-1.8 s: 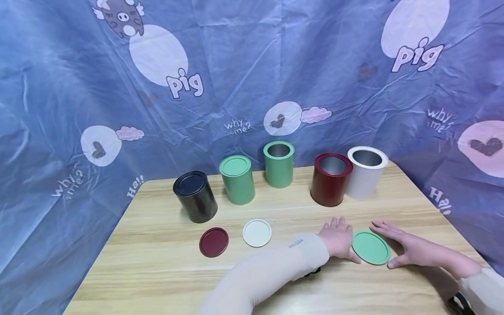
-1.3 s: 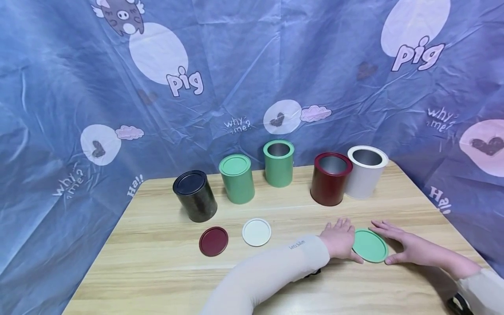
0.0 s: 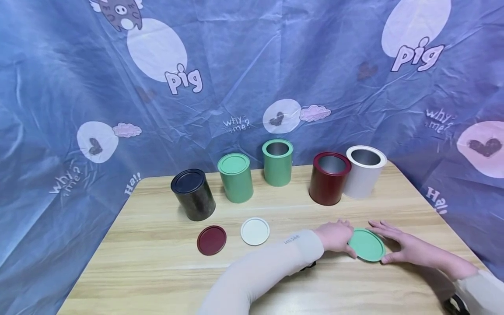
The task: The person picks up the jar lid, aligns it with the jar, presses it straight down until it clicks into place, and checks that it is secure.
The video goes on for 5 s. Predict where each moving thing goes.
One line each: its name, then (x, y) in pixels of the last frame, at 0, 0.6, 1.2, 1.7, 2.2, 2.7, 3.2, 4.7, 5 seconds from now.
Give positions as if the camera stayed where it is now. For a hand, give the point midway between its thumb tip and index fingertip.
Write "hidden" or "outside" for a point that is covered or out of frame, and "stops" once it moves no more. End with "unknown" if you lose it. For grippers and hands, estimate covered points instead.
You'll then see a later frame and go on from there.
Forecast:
green jar lid: (366, 245) (366, 244) (367, 230) (356, 209) (331, 187) (304, 166) (285, 151) (279, 148) (279, 148)
left hand: (364, 246) (362, 250) (365, 233) (353, 209) (328, 187) (301, 166) (284, 152) (279, 151) (278, 154)
right hand: (381, 247) (382, 247) (385, 231) (373, 210) (348, 188) (319, 165) (299, 151) (294, 146) (294, 146)

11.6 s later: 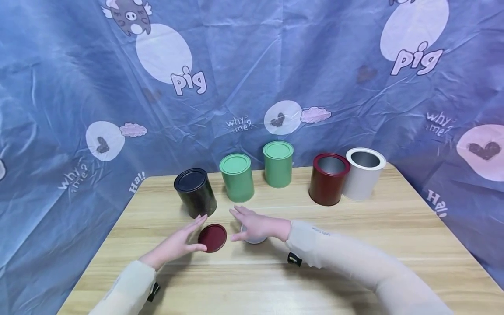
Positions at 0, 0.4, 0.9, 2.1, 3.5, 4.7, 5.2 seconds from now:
dark red jar lid: (212, 238) (212, 238) (211, 238) (212, 239) (214, 238) (250, 206) (272, 197)
left hand: (209, 235) (204, 242) (206, 243) (207, 244) (208, 243) (246, 209) (266, 198)
right hand: (233, 224) (226, 236) (224, 242) (225, 241) (224, 241) (262, 207) (286, 198)

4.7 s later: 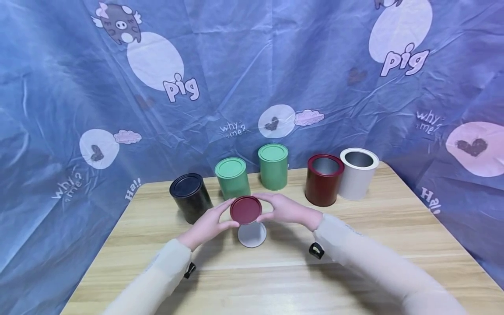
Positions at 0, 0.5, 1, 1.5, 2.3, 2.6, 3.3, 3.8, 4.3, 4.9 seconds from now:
dark red jar lid: (246, 209) (267, 199) (293, 179) (320, 163) (329, 159) (328, 161) (327, 164) stops
left hand: (241, 212) (261, 201) (289, 178) (316, 162) (327, 158) unknown
right hand: (258, 210) (281, 200) (309, 179) (337, 164) (347, 161) (346, 162) (344, 165) stops

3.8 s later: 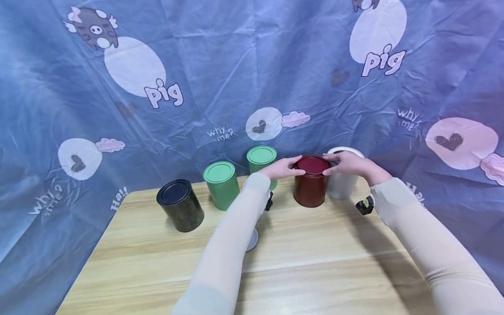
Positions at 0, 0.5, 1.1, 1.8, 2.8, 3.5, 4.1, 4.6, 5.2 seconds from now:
left hand: (310, 164) (309, 164) (309, 165) (309, 166) (309, 167) (291, 173) (255, 203) (239, 228) (237, 241)
right hand: (329, 165) (329, 166) (328, 166) (327, 167) (328, 168) (317, 166) (286, 188) (267, 220) (260, 237)

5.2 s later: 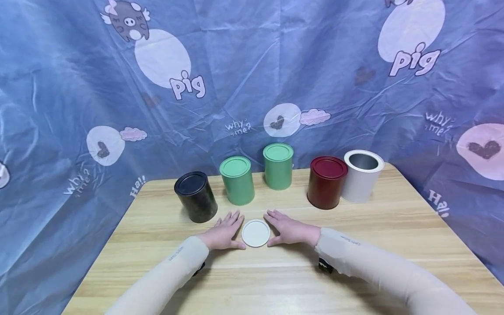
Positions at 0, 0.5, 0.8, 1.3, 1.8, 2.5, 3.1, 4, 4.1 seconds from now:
white jar lid: (255, 233) (256, 233) (256, 232) (260, 232) (269, 216) (295, 186) (337, 168) (362, 155) (363, 155)
left hand: (249, 234) (250, 236) (251, 236) (254, 235) (262, 216) (289, 185) (334, 167) (359, 156) (361, 156)
right hand: (272, 232) (270, 233) (269, 233) (272, 233) (280, 214) (310, 184) (356, 168) (384, 155) (386, 155)

